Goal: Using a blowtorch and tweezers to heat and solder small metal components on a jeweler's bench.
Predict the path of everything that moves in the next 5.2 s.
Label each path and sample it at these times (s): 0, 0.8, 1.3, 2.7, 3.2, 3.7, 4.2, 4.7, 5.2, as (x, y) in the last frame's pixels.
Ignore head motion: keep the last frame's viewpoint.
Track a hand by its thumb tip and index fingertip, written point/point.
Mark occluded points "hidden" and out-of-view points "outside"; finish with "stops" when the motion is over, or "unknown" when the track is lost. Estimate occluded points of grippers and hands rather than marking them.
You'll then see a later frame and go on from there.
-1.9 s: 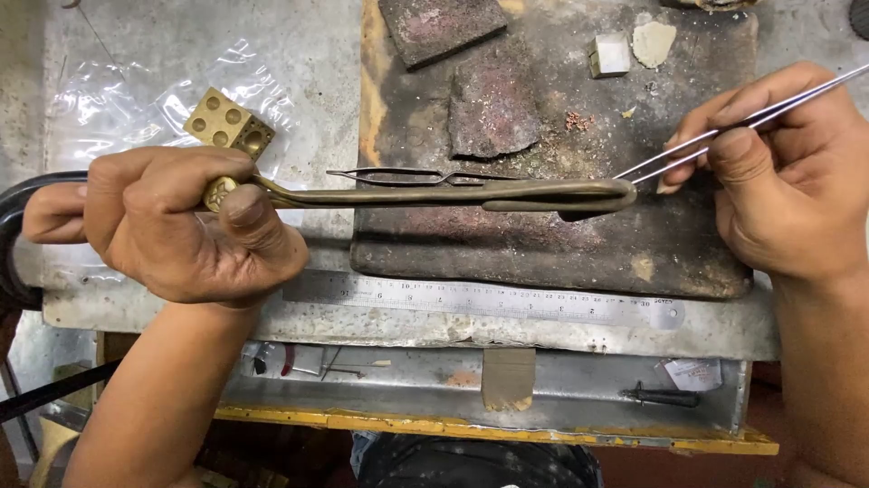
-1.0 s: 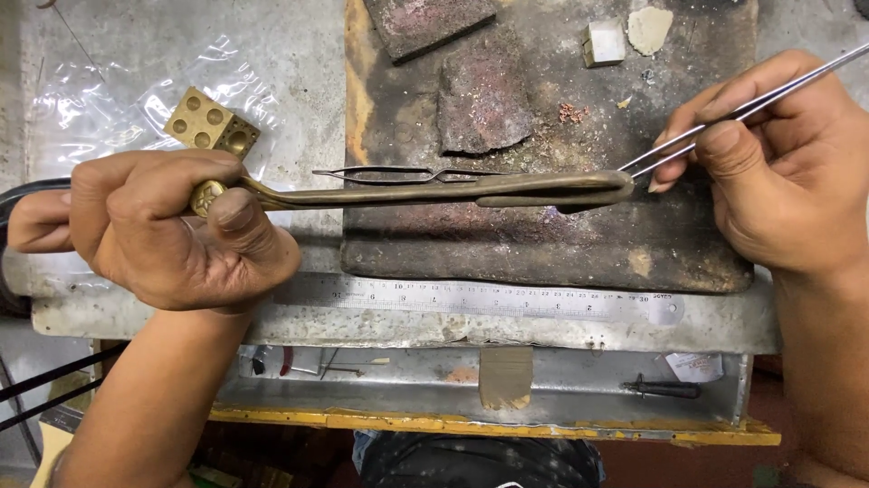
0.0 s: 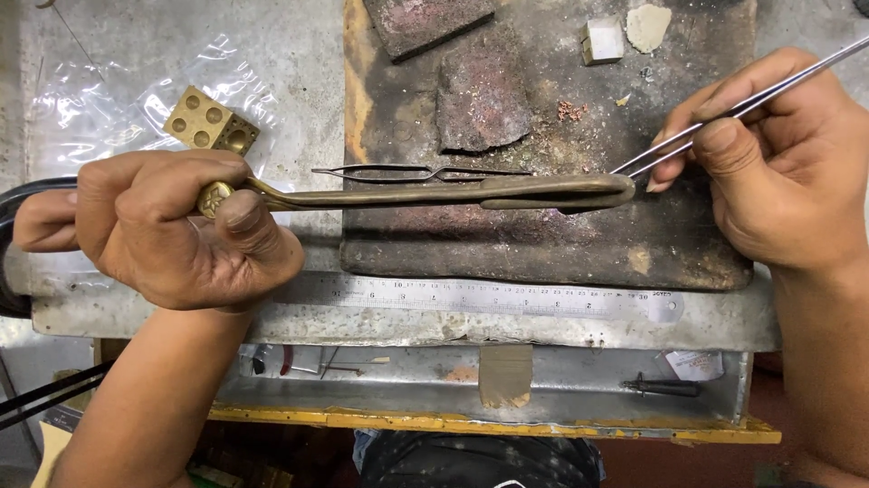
brass blowtorch: (339, 199) (332, 202) (284, 222) (290, 232) (289, 233) (298, 232) (308, 243) stops
long silver tweezers: (730, 115) (728, 119) (705, 163) (665, 179) (670, 179) (676, 172) stops
left hand: (204, 188)/(224, 174) (200, 198)/(221, 168) (146, 203)/(143, 185) (188, 230)/(169, 189) (165, 237)/(159, 192) (183, 224)/(185, 181) (194, 239)/(181, 196) stops
right hand: (710, 127)/(721, 107) (705, 131)/(719, 113) (687, 174)/(699, 149) (656, 188)/(674, 163) (655, 186)/(675, 165) (663, 180)/(686, 155) (663, 177)/(682, 152) stops

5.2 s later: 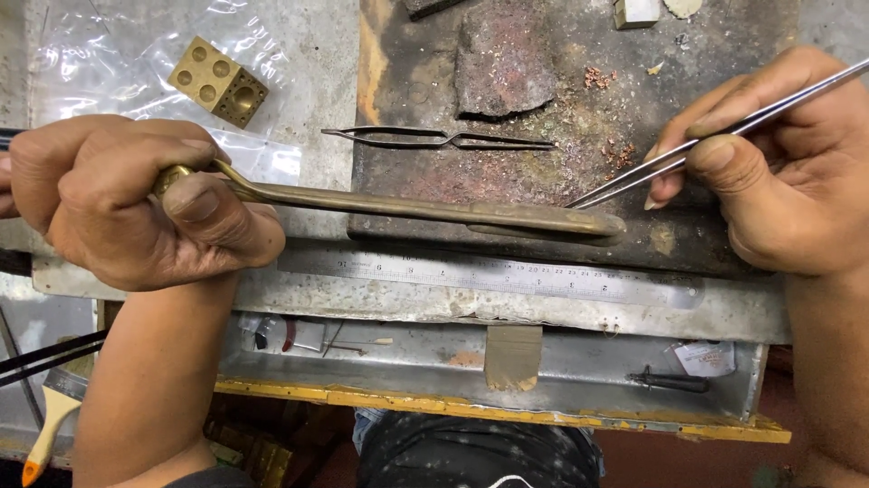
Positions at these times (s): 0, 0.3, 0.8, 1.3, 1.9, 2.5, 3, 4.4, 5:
brass blowtorch: (319, 199) (314, 160) (323, 140) (332, 146) (333, 136) (330, 136) (330, 135) (330, 132) (329, 102)
long silver tweezers: (717, 137) (756, 125) (740, 147) (741, 141) (735, 144) (725, 151) stops
tiny metal component: hidden (547, 194) hidden hidden hidden (554, 156) (553, 157) (553, 153) (555, 144)
left hand: (202, 187)/(188, 140) (173, 150)/(188, 112) (202, 130)/(195, 110) (220, 136)/(217, 119) (226, 135)/(208, 109) (216, 125)/(202, 113) (211, 129)/(199, 103) (214, 123)/(201, 102) (208, 94)/(205, 80)
right hand: (702, 145)/(725, 116) (738, 131)/(773, 101) (760, 149)/(789, 137) (761, 139)/(790, 132) (747, 143)/(783, 139) (736, 136)/(772, 151) (729, 133)/(768, 152) (728, 130)/(770, 148) (732, 145)/(770, 147)

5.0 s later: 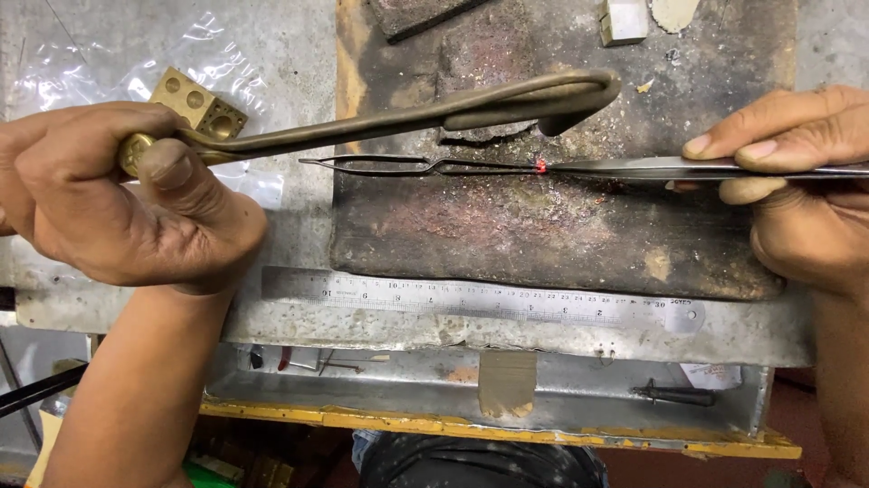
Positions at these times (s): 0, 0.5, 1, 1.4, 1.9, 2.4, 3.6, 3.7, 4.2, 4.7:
brass blowtorch: (292, 140) (291, 137) (295, 166) (299, 170) (289, 141) (261, 110) (299, 167) stops
long silver tweezers: (713, 168) (714, 169) (715, 164) (715, 164) (723, 152) (786, 50) (721, 75) stops
left hand: (150, 147)/(158, 122) (158, 146)/(165, 122) (160, 174)/(161, 141) (167, 173)/(163, 150) (158, 146)/(165, 128) (119, 105)/(151, 101) (166, 157)/(188, 135) (180, 159)/(186, 136) (208, 162)/(184, 136) (200, 156)/(187, 136)
right hand: (725, 166)/(766, 167) (718, 163)/(766, 171) (737, 171)/(771, 153) (732, 163)/(770, 161) (781, 153)/(795, 124) (781, 54)/(800, 38) (713, 82)/(711, 87) (707, 85)/(710, 86) (713, 84)/(716, 85) (713, 78)/(716, 88)

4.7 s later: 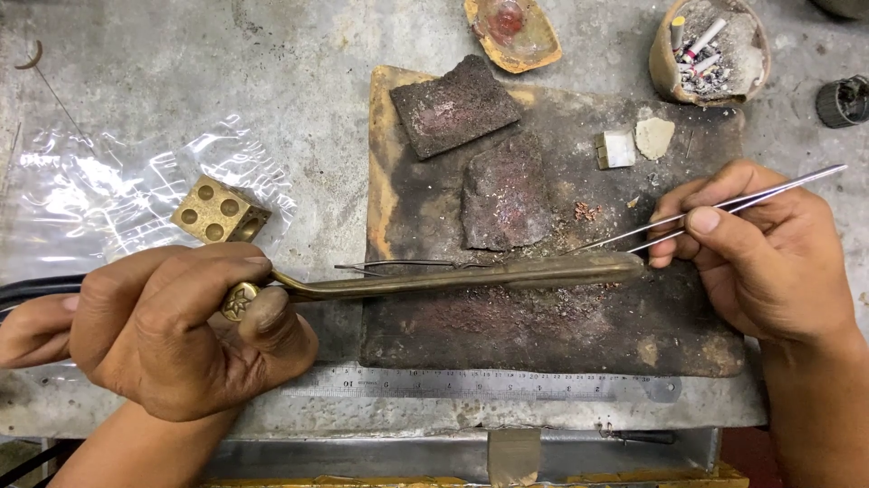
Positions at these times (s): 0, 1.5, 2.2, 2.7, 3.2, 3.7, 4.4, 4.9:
brass blowtorch: (356, 287) (292, 240) outside stops
long silver tweezers: (703, 216) (705, 217) (730, 213) (722, 232) (729, 238) (733, 236) (769, 200) (814, 212)
black cross-lock tweezers: (434, 264) (434, 264) (434, 264) (440, 265) (441, 267) (446, 272) stops
tiny metal component: (550, 273) (550, 273) (554, 273) (556, 273) (556, 277) (557, 276) (586, 224) hidden
left hand: (265, 290)/(243, 264) (128, 301)/(134, 239) outside (428, 312)/(407, 284) (428, 305)/(413, 296) (428, 301)/(416, 302) stops
right hand: (694, 219)/(695, 222) (692, 217)/(697, 215) (718, 213)/(705, 201) (710, 234)/(710, 220) (722, 242)/(722, 229) (727, 244)/(727, 223) (765, 186)/(759, 186) (793, 208)/(796, 197)

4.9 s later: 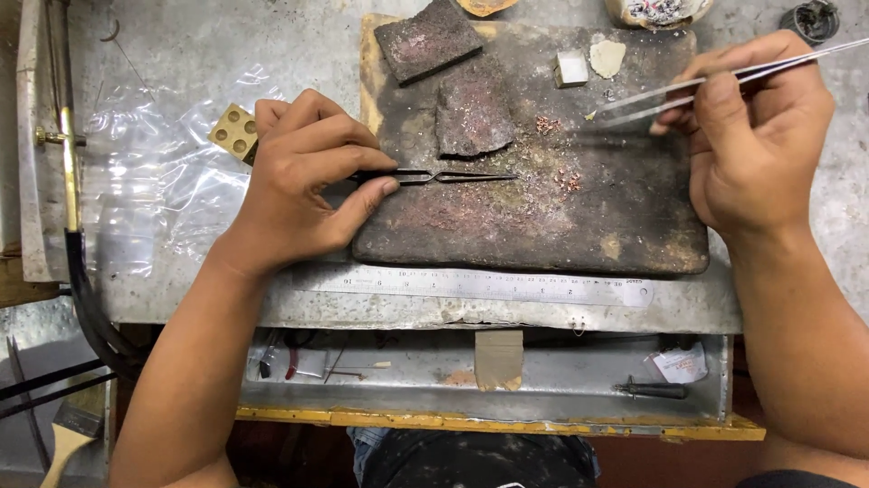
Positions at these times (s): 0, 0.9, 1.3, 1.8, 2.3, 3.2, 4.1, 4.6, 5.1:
brass blowtorch: (64, 89) (64, 89) (64, 89) (64, 89) (64, 89) (64, 89) outside (184, 17) (303, 132)
long silver tweezers: (726, 81) (674, 137) (675, 138) (670, 129) (664, 130) (722, 93) (814, 214) (768, 328) (606, 312)
red lighter: hidden hidden hidden hidden hidden hidden hidden (727, 273) (575, 197)
tiny metal component: hidden (534, 210) (533, 209) (523, 177) (518, 176) (518, 177) hidden hidden hidden
left hand: (400, 176)/(390, 177) (402, 175)/(391, 172) (403, 173)/(393, 173) (403, 174)/(391, 174) (403, 172)/(390, 173) (223, 80)/(202, 87) outside outside/(46, 100) (144, 123)/(176, 150)
right hand: (704, 77)/(715, 75) (654, 145)/(662, 133) (648, 150)/(659, 135) (653, 135)/(673, 122) (639, 138)/(666, 125) (731, 81)/(731, 76) (750, 182)/(763, 163) (737, 269)/(730, 196) (582, 193)/(582, 170)

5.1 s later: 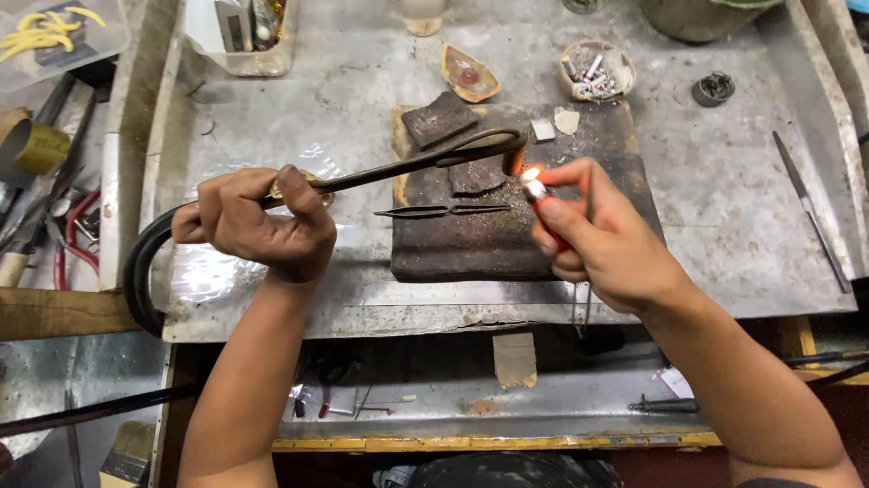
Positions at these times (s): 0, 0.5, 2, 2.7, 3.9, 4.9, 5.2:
brass blowtorch: (360, 178) (345, 168) (373, 163) (354, 145) (376, 171) stops
long silver tweezers: (581, 291) (749, 156) (613, 147) (599, 107) (577, 118) stops
red lighter: (546, 210) (690, 176) stops
left hand: (278, 170)/(285, 190) (276, 160)/(282, 185) (298, 147)/(295, 179) (285, 136)/(284, 163) (305, 160)/(296, 174) (310, 154)/(301, 164) (308, 156)/(300, 166)
right hand: (550, 207)/(548, 192) (698, 148)/(706, 145) (586, 175)/(597, 158) (566, 121)/(586, 112) stops

